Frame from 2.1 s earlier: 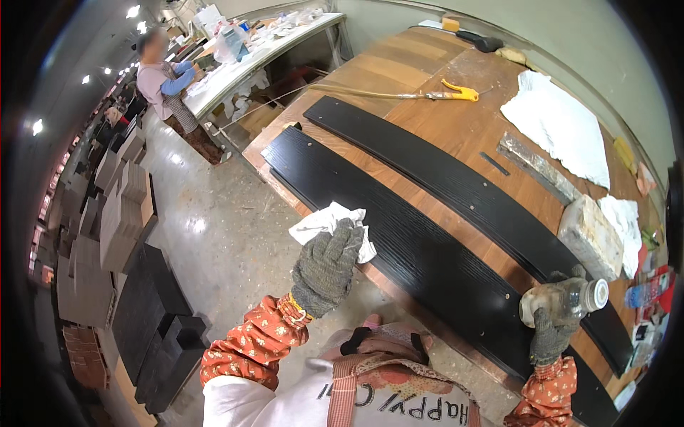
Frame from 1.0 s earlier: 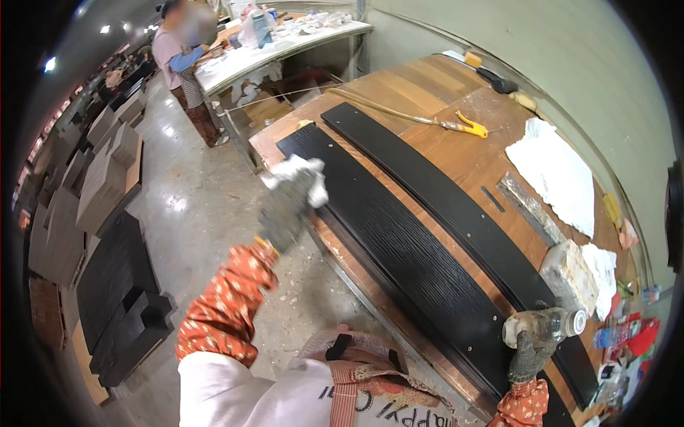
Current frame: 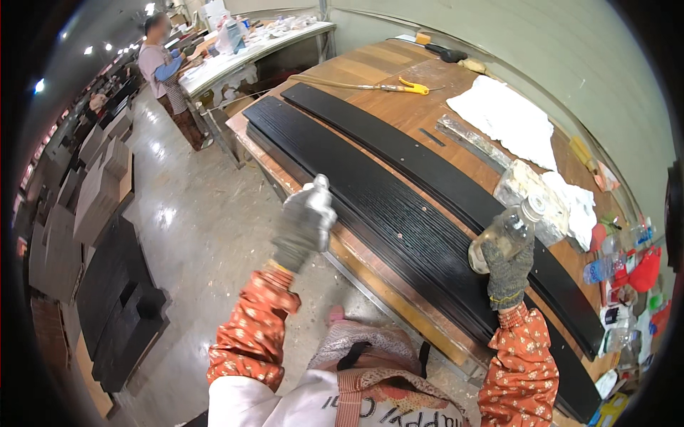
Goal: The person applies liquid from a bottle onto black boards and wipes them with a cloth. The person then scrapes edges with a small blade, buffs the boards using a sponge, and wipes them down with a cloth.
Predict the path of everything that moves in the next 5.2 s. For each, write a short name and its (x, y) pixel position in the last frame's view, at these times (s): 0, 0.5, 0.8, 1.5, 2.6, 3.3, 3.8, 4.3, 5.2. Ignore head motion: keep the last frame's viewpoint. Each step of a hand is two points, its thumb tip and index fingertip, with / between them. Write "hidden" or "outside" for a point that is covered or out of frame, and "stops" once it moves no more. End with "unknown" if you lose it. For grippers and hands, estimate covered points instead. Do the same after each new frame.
crumpled white wiping cloth: (315, 208) (304, 219) (317, 233) (319, 167) (261, 131) (377, 179) (504, 316) (590, 333) (503, 279)
small clear bottle with white cap: (507, 235) (397, 224) (336, 217) (434, 160) (447, 186) (553, 201) (615, 294) stops
left hand: (316, 204)/(314, 191) (271, 198)/(296, 185) (291, 225)/(309, 208) (322, 179)/(318, 157) (264, 128)/(270, 127) (376, 190)/(378, 168) (503, 337)/(509, 307) (588, 343)/(586, 340) (457, 308)/(499, 270)
right hand: (479, 243)/(510, 218) (410, 245)/(417, 202) (355, 232)/(357, 198) (417, 187)/(437, 161) (462, 187)/(450, 178) (518, 217)/(548, 196) (600, 289)/(605, 283) (601, 319)/(609, 305) (485, 296)/(497, 272)

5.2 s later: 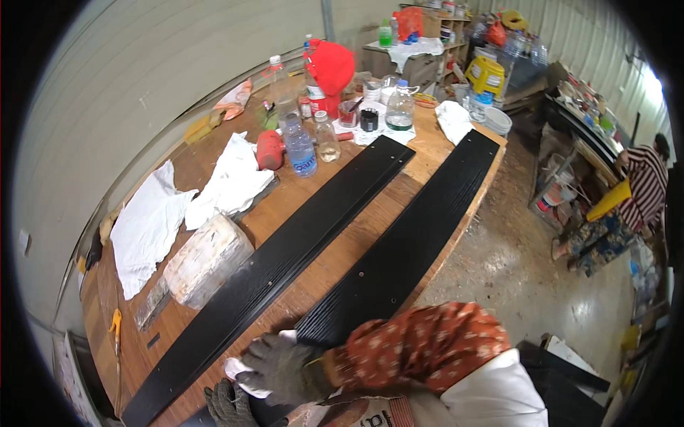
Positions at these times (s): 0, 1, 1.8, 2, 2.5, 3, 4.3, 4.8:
crumpled white wiping cloth: (254, 368) (340, 219) (404, 156) (460, 129) (296, 330) (437, 141) outside outside
long black wood-grain board: (358, 297) (332, 281) (320, 342) stops
left hand: (284, 414)/(242, 381) (201, 401)/(196, 380) (250, 387)/(228, 364) (250, 383)/(232, 359) (248, 384)/(220, 359) (233, 391)/(204, 379) outside unknown
right hand: (269, 397)/(247, 374) (346, 243)/(335, 210) (413, 163)/(408, 160) (464, 135)/(469, 131) (319, 361)/(299, 338) (431, 159)/(429, 144) (306, 327)/(283, 302) (267, 421)/(217, 387)

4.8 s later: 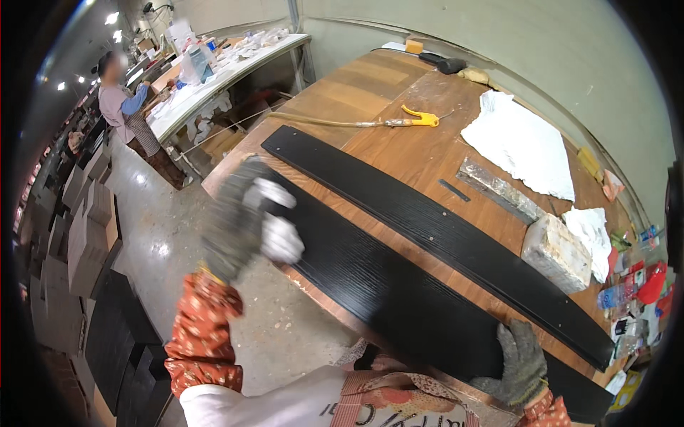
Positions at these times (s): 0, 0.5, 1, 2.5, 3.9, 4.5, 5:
crumpled white wiping cloth: (274, 222) (330, 228) (224, 254) (193, 238) (252, 251) (235, 242) (243, 252)
long black wood-grain board: (395, 301) (395, 301) (395, 301) (395, 301) (268, 213) (248, 212) (271, 216)
small yellowish sponge: hidden (256, 153) (256, 153) (242, 165) (200, 167) (216, 160) (225, 156)
left hand: (260, 197)/(261, 174) (322, 200)/(329, 187) (208, 238)/(208, 234) (193, 225)/(194, 215) (254, 224)/(257, 218) (240, 210)/(247, 206) (254, 242)/(249, 217)
right hand: (480, 383)/(509, 332) (462, 383)/(494, 329) (470, 374)/(496, 326) (256, 172)/(246, 166) (215, 179)/(206, 154) (234, 164)/(216, 160) (240, 167)/(229, 148)

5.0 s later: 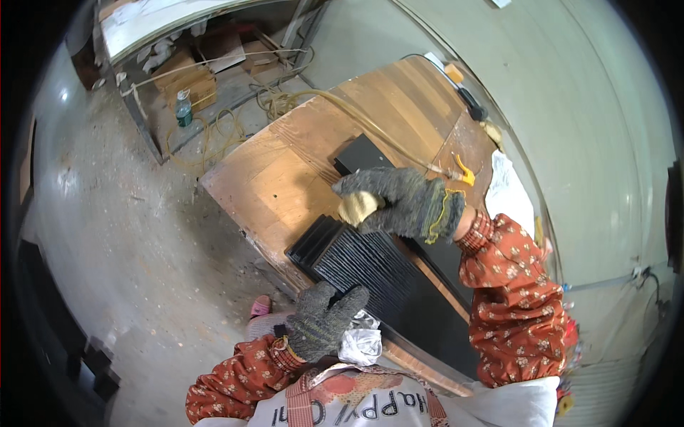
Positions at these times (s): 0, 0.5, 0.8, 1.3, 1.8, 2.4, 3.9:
crumpled white wiping cloth: (360, 341) (308, 320) (283, 272) (288, 219) (292, 217) (313, 215) (313, 216)
long black wood-grain board: (411, 304) (424, 317) (437, 332) (447, 329) (443, 321) (466, 320) (459, 302)
small yellowish sponge: (358, 207) (455, 248) (477, 335) (478, 316) (481, 321) (506, 326) (497, 309)
left hand: (357, 319)/(362, 295) (323, 274)/(316, 272) (314, 237)/(312, 230) (336, 221)/(350, 192) (340, 213)/(349, 193) (344, 209)/(368, 181) (361, 218)/(382, 193)
right hand: (368, 226)/(345, 181) (444, 270)/(464, 231) (461, 334)/(486, 329) (464, 320)/(489, 312) (467, 323)/(492, 315) (500, 328)/(511, 324) (489, 314)/(511, 306)

